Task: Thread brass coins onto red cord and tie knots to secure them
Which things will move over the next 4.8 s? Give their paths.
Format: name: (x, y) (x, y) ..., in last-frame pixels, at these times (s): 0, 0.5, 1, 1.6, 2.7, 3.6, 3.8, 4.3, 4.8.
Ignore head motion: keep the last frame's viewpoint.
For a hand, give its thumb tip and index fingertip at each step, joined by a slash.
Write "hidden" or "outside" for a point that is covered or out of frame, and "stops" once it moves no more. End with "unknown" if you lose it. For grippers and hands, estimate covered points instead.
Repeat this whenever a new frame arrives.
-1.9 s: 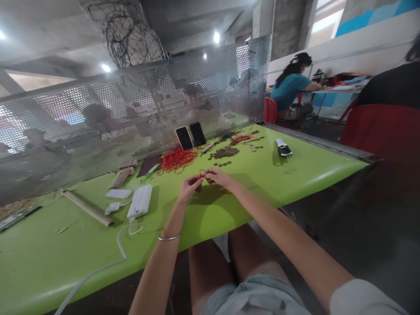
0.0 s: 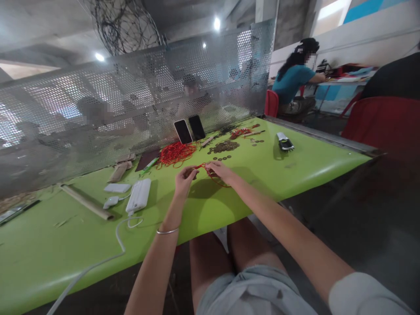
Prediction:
left hand: (197, 170)/(196, 167) (200, 173)/(199, 167) (196, 170)/(199, 173) (197, 171)/(201, 175) (193, 171)/(196, 170) (201, 174)/(201, 174) stops
right hand: (205, 166)/(207, 171) (205, 167)/(206, 171) (203, 170)/(202, 171) (202, 171)/(200, 170) (201, 176)/(199, 178) (200, 167)/(201, 175) (204, 163)/(201, 169) (199, 173)/(198, 174) (201, 171)/(200, 171)

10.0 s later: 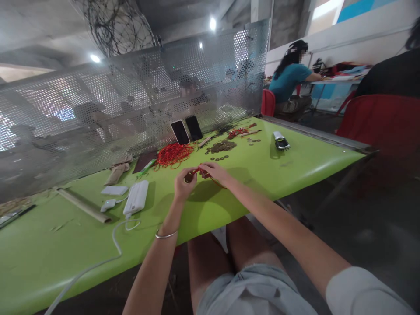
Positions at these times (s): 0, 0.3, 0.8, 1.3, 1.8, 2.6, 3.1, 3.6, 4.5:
red cord with threaded brass coins: (195, 172) (197, 173) (198, 173) (195, 173) (195, 174) (196, 174) (204, 177) (211, 178) (210, 175)
left hand: (197, 175)/(198, 169) (198, 174)/(198, 171) (200, 174)/(199, 178) (197, 172)/(197, 173) (196, 175)/(195, 177) (196, 175)/(196, 176) (202, 180)/(205, 177) (197, 186)/(209, 181) (199, 179)/(207, 179)
right hand: (199, 166)/(199, 171) (199, 167)/(199, 170) (199, 165)/(200, 168) (197, 172)/(200, 177) (198, 172)/(200, 176) (213, 167)/(213, 168) (224, 170)/(223, 171) (231, 168)/(228, 171) (233, 167)/(233, 168)

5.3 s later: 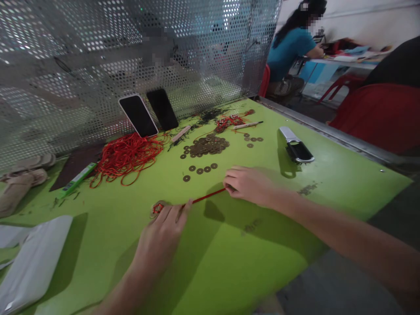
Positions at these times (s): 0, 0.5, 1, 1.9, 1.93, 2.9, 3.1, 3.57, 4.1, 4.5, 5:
red cord with threaded brass coins: (194, 202) (194, 201) (189, 202) (190, 202) (190, 202) (178, 201) (181, 202) (179, 203) (179, 204) (178, 199) (178, 197)
left hand: (164, 223)/(192, 204) (164, 221)/(189, 204) (172, 212)/(182, 205) (188, 213)/(191, 203) (188, 213)/(191, 203) (177, 207)/(181, 200) (176, 205)/(178, 197) (172, 201)/(176, 204) (174, 204)/(177, 205) (180, 207)/(181, 199) (174, 204)/(177, 200)
right hand: (230, 189)/(231, 191) (230, 185)/(225, 182) (226, 184)/(224, 185) (241, 165)/(236, 165) (241, 164)/(236, 164) (177, 206)/(176, 199) (180, 206)/(183, 201) (182, 204)/(186, 200) (179, 208)/(183, 204) (182, 197)/(187, 196) (183, 200)/(182, 195)

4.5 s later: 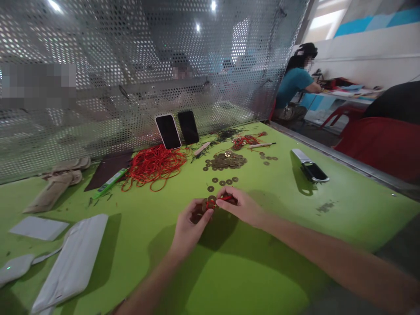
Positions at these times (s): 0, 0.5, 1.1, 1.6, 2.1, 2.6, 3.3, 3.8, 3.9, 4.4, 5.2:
left hand: (213, 211)/(212, 205) (208, 207)/(209, 205) (205, 205)/(206, 203) (211, 209)/(210, 206) (209, 208)/(209, 207) (207, 207)/(206, 208) (212, 209)/(208, 206) (210, 208)/(204, 210) (210, 208)/(204, 210) (212, 209)/(209, 209) (212, 208)/(211, 208)
right hand: (217, 202)/(218, 202) (217, 204)/(214, 201) (218, 208)/(214, 204) (218, 212)/(214, 211) (216, 212)/(213, 211) (217, 211)/(210, 206) (219, 210)/(212, 203) (219, 210)/(213, 206) (219, 211)/(213, 206) (214, 214)/(211, 207) (216, 211)/(214, 207)

